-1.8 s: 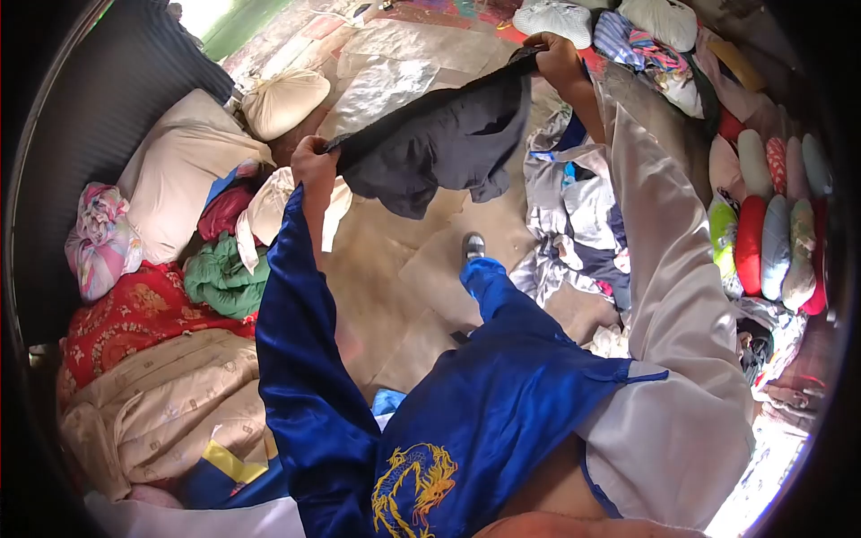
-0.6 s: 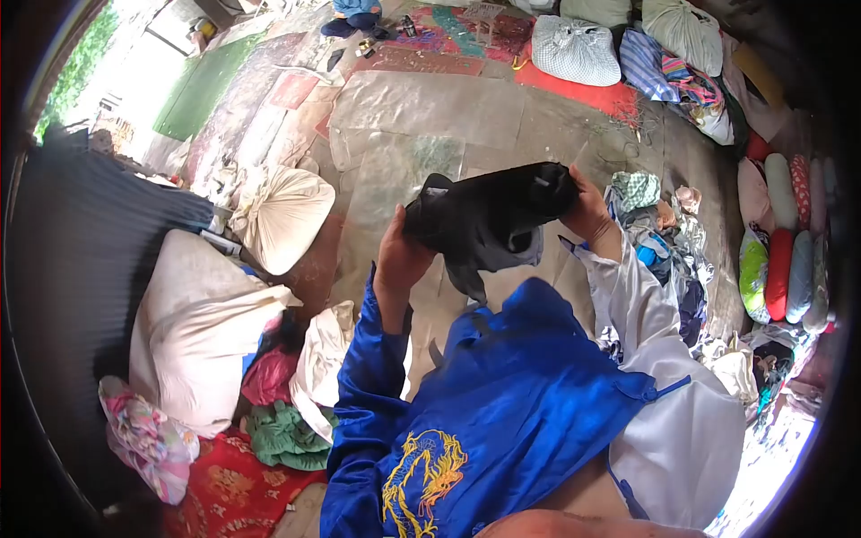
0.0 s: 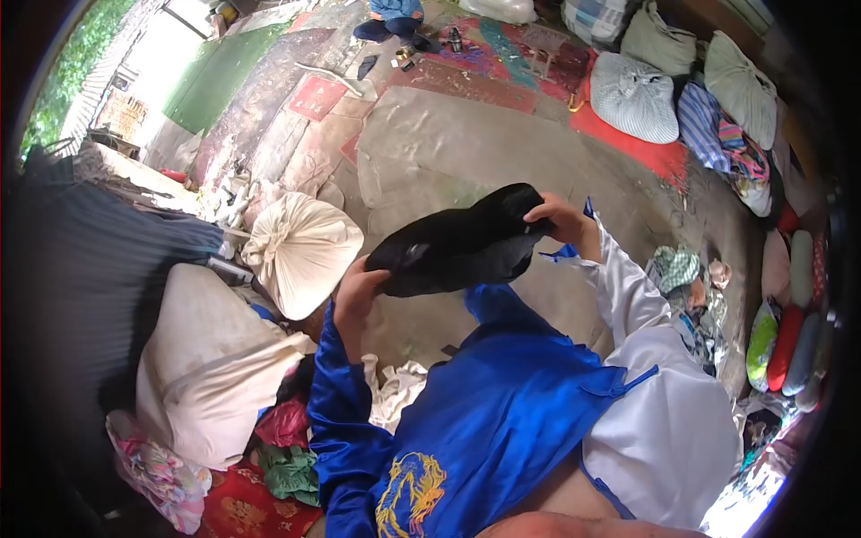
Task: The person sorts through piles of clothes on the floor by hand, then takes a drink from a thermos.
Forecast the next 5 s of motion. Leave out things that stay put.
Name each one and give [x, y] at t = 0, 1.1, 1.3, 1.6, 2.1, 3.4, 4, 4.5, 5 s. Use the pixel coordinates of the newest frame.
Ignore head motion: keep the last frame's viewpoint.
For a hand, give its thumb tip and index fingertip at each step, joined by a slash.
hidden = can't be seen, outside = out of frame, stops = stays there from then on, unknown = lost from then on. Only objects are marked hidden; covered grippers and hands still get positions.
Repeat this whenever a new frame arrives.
black shorts: [457, 245] [385, 111] [384, 103] [381, 70] [337, 9] outside outside [330, 1] outside
left hand: [383, 272]/[391, 259] [305, 123]/[313, 116] [316, 125]/[320, 126] [320, 81]/[321, 83] outside outside outside outside [338, 40]/[343, 42]
right hand: [529, 214]/[515, 206] [426, 70]/[420, 68] [419, 70]/[420, 69] [412, 30]/[416, 30] outside [450, 53]/[449, 53] [458, 50]/[458, 52] [465, 52]/[465, 53] [480, 61]/[480, 63]

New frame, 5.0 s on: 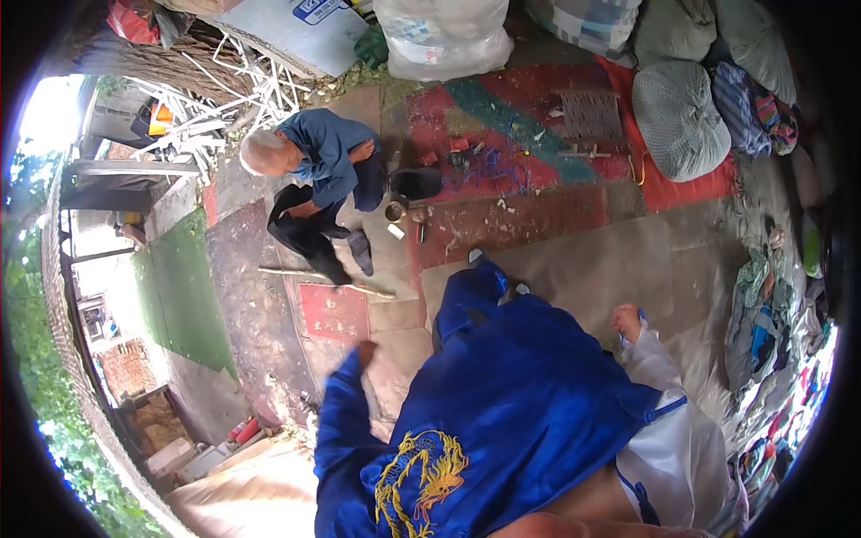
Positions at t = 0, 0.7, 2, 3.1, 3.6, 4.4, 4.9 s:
worn black metal thermos: [456, 161] hidden [451, 169] [528, 211] [528, 215] [594, 253] [584, 244]
black thermos lid with handle: hidden hidden [451, 166] [507, 207] [496, 229] [526, 259] [539, 244]
left hand: [372, 352]/[376, 344] [411, 324]/[418, 326] [636, 262]/[643, 261] [541, 213]/[507, 230] [532, 201]/[527, 231] [583, 249]/[586, 274] [583, 238]/[599, 270]
right hand: [616, 309]/[614, 308] [556, 168]/[557, 159] [462, 163]/[449, 163] [519, 202]/[497, 218] [500, 213]/[496, 239] [535, 258]/[520, 259] [548, 241]/[530, 248]

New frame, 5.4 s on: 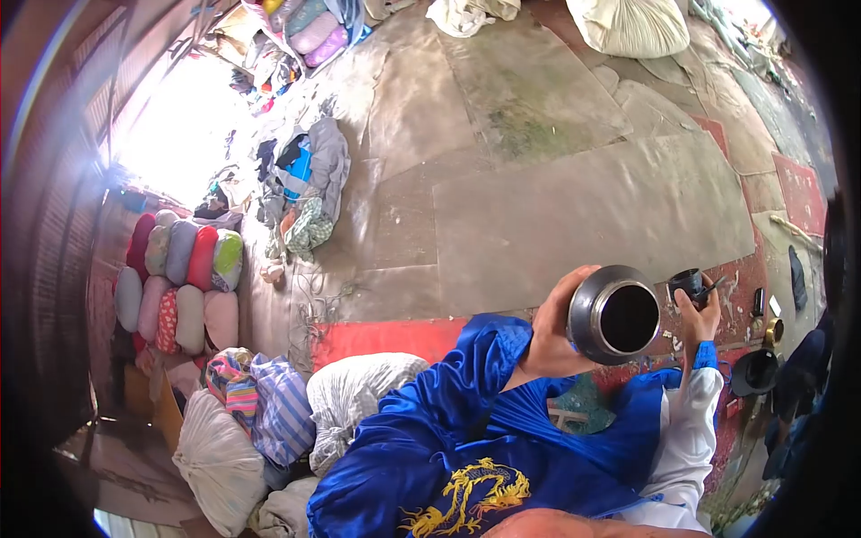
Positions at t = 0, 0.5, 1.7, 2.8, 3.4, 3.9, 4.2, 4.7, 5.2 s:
worn black metal thermos: [609, 315] [523, 448] outside outside outside outside outside [517, 453] [572, 355]
black thermos lid with handle: [690, 288] [679, 290] [686, 292] [677, 285] [675, 280] [675, 279] [676, 277] [678, 279] [683, 283]
left hand: [617, 355]/[589, 269] [497, 442]/[496, 349] [355, 507]/[175, 478] unknown
right hand: [680, 292]/[697, 273] [667, 297]/[686, 276] [672, 302]/[691, 282] [661, 297]/[681, 278] [658, 295]/[679, 275] [657, 294]/[678, 272] [658, 293]/[682, 269] [662, 290]/[688, 276] [667, 296]/[694, 278]

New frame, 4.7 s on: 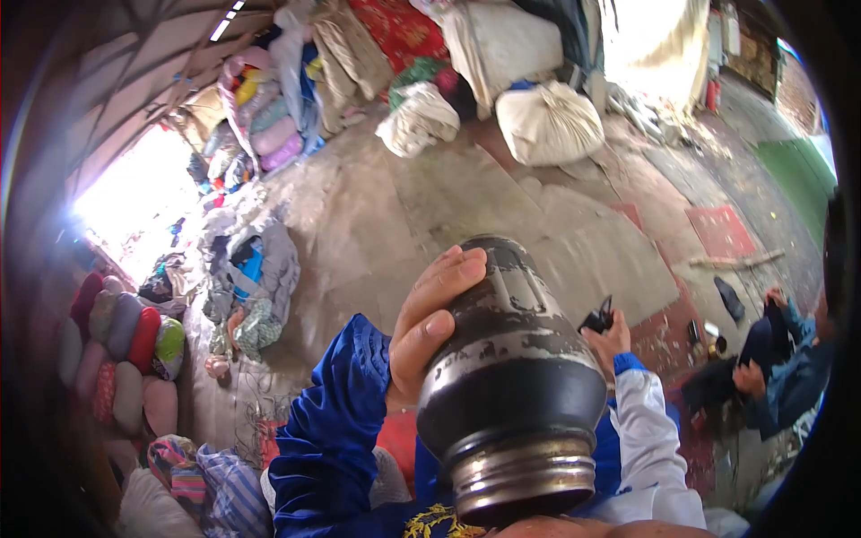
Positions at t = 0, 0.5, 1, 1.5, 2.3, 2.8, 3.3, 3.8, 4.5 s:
worn black metal thermos: [509, 377] [513, 381] [530, 401] [519, 400] [509, 360] [508, 347] [516, 348] [523, 365] [560, 356]
black thermos lid with handle: [597, 320] [602, 323] [599, 325] [600, 325] [602, 322] [606, 315] [606, 315] [618, 320] [594, 343]
left hand: [433, 306]/[452, 264] [487, 318]/[496, 301] [524, 358]/[509, 305] [502, 353]/[480, 293] [481, 326]/[421, 233] [480, 310]/[396, 193] [492, 317]/[414, 190] [537, 360]/[518, 301] [560, 368]/[555, 328]
right hand: [586, 331]/[605, 316] [592, 334]/[612, 316] [589, 336]/[609, 318] [589, 337]/[608, 321] [590, 336]/[610, 319] [589, 336]/[608, 318] [589, 336]/[608, 318] [611, 322]/[623, 307] [592, 355]/[598, 321]

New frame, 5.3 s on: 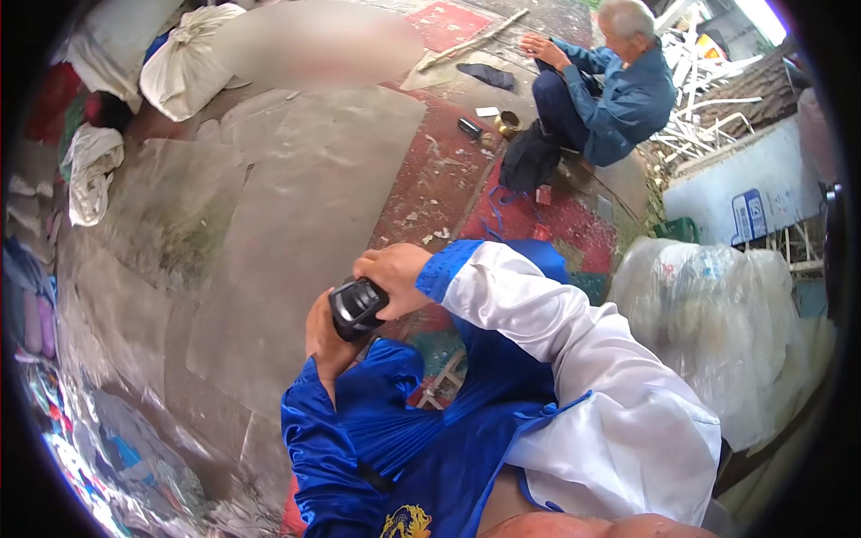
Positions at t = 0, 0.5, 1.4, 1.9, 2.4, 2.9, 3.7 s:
worn black metal thermos: [352, 312] [348, 305] [582, 241] [564, 258] [574, 259] stops
black thermos lid with handle: [361, 297] [355, 296] [601, 234] [579, 249] [588, 256] stops
red cigarette pack: [542, 233] [542, 233] [542, 233] [542, 233] [542, 233] [542, 233] [520, 223]
left hand: [371, 329]/[340, 290] [377, 320]/[355, 286] [394, 331]/[391, 296] [412, 317]/[412, 286] [416, 318]/[413, 284] [415, 315]/[410, 287] [424, 317]/[418, 287]
right hand: [383, 311]/[363, 277] [385, 308]/[369, 275] [599, 235]/[612, 229] [578, 245]/[596, 242] [550, 243]/[555, 240] [518, 263]/[525, 261] [515, 228]/[521, 230]

